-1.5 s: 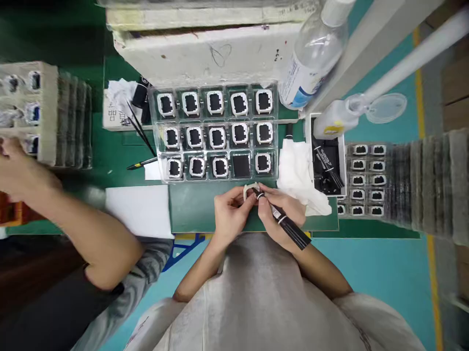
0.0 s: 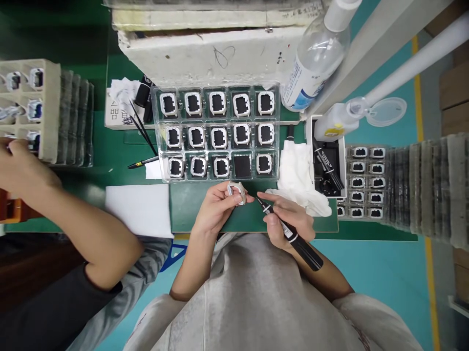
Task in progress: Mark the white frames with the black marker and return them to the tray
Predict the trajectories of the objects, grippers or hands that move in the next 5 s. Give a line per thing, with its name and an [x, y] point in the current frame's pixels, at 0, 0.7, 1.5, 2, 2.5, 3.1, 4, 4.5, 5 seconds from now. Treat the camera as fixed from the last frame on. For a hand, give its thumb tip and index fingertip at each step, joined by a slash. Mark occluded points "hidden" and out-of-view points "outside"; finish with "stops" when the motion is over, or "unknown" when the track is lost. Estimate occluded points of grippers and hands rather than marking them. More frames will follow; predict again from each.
black marker: [291, 235] [292, 235] [292, 234] [293, 236] [296, 238] [304, 240] [311, 241] [307, 233] [303, 234]
white plastic frame: [237, 193] [234, 187] [242, 187] [242, 187] [245, 180] [242, 167] stops
white plastic frame: [265, 164] [265, 164] [265, 164] [265, 164] [265, 164] [265, 164] [262, 167] [244, 184] [244, 189]
left hand: [246, 194]/[241, 198] [245, 185]/[241, 189] [250, 187]/[248, 189] [253, 187]/[249, 188] [250, 181]/[238, 167] [242, 159]/[238, 173] [252, 163]/[249, 169] [246, 177]/[242, 175] [254, 188]/[246, 182]
right hand: [270, 214]/[269, 212] [272, 214]/[272, 212] [269, 213]/[269, 211] [272, 216]/[272, 215] [275, 216]/[275, 214] [283, 219]/[290, 213] [290, 221]/[297, 216] [285, 217]/[289, 211] [280, 215]/[286, 210]

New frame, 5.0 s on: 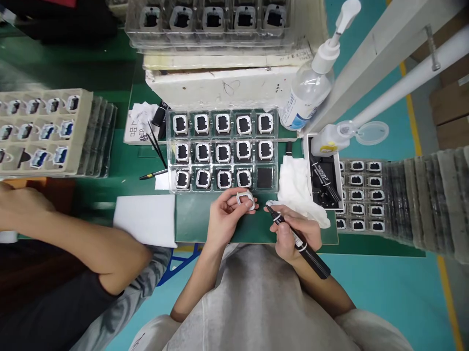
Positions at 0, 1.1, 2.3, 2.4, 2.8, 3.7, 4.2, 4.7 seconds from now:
black marker: [300, 244] [281, 231] [284, 230] [286, 227] [285, 229] [283, 229] [285, 226] [287, 230]
white plastic frame: [245, 200] [254, 202] [256, 201] [256, 201] [257, 201] [254, 200] stops
left hand: [254, 199]/[247, 193] [258, 204]/[259, 203] [258, 203]/[259, 207] [258, 203]/[260, 205] stops
right hand: [278, 225]/[284, 220] [261, 209]/[259, 211] [263, 208]/[260, 211] [264, 207]/[262, 210] [264, 209]/[262, 214] [263, 207]/[261, 210] [263, 206]/[260, 209] [264, 211]/[264, 213]

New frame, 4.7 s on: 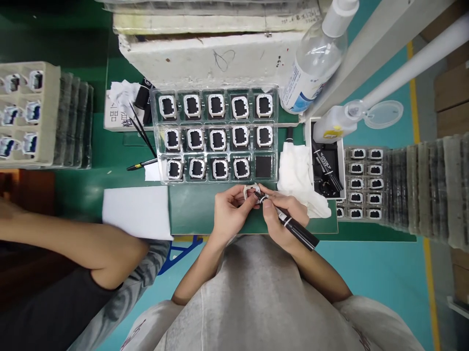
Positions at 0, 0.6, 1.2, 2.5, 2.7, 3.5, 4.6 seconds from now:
black marker: [288, 221] [288, 233] [286, 226] [287, 229] [287, 228] [287, 235] hidden
white plastic frame: [251, 191] [248, 194] [247, 195] [251, 192] [251, 193] [246, 192] [264, 163]
left hand: [262, 194]/[258, 193] [258, 196]/[255, 195] [259, 196]/[254, 197] [259, 195]/[257, 190] [260, 197]/[256, 194] [260, 198]/[253, 198] [270, 163]/[262, 170]
right hand: [264, 202]/[264, 204] [266, 214]/[262, 213] [262, 206]/[263, 208] [264, 209]/[265, 211] [261, 207]/[262, 208] [264, 217]/[262, 216] unknown

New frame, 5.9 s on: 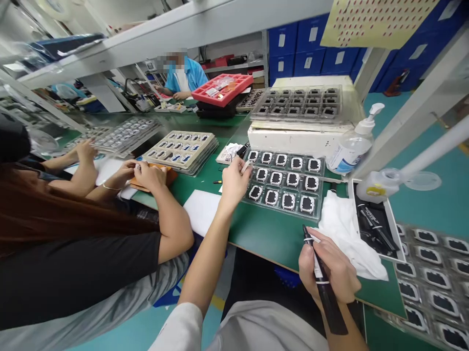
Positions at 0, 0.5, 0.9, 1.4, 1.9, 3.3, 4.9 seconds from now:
black marker: [322, 280] [321, 271] [310, 264] [309, 266] [311, 266] [313, 262] hidden
white plastic frame: [246, 168] [274, 222] [279, 230] [279, 232] [279, 233] [280, 234] [276, 229]
left hand: [251, 169]/[250, 169] [285, 225]/[283, 223] [289, 234]/[286, 235] [286, 236]/[284, 239] [284, 239]/[283, 241] [282, 239]/[283, 242] [284, 235]/[280, 237]
right hand: [305, 244]/[310, 246] [295, 243]/[296, 242] [288, 239]/[288, 236] [287, 240]/[288, 234] [289, 240]/[288, 234] [291, 237]/[290, 236] unknown

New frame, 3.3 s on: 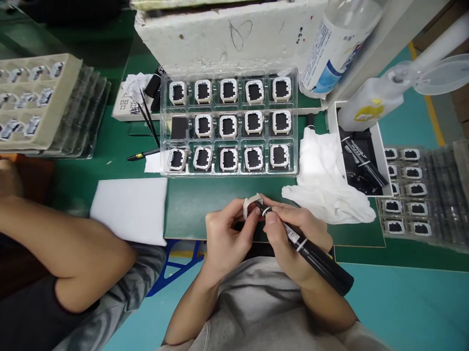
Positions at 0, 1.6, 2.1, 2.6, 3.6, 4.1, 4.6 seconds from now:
black marker: [304, 247] hidden [302, 254] [322, 260] [318, 260] [306, 259] [306, 257]
white plastic frame: [253, 206] [244, 205] [250, 206] [206, 163] [187, 139] [179, 129] [179, 129]
white plastic frame: [204, 125] [204, 125] [204, 125] [204, 125] [204, 123] [233, 198] [246, 208]
left hand: [257, 211]/[259, 214] [257, 212]/[253, 212] [265, 212]/[259, 213] [218, 167]/[194, 158] [201, 126]/[197, 130] [237, 195]/[228, 185] [254, 208]/[244, 201]

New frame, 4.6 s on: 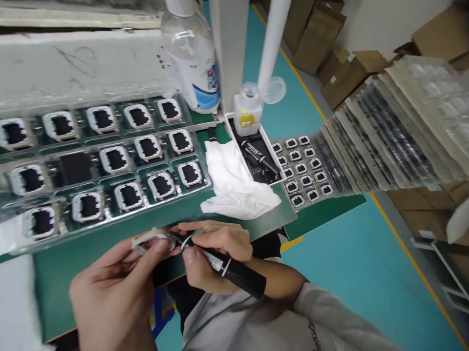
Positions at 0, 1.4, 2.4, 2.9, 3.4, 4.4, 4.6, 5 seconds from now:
black marker: [221, 264] [195, 283] [208, 259] [216, 258] [208, 266] stops
white plastic frame: [154, 242] [163, 236] [160, 240] [153, 241] stops
left hand: [172, 235]/[158, 233] [177, 235]/[181, 230] [173, 237]/[177, 231] [175, 235]/[174, 232] [175, 236]/[175, 234] stops
right hand: [181, 245]/[186, 247] [171, 250]/[153, 256] [174, 244]/[161, 251] [180, 246]/[170, 248] [177, 244]/[162, 251] [176, 248]/[161, 256] stops

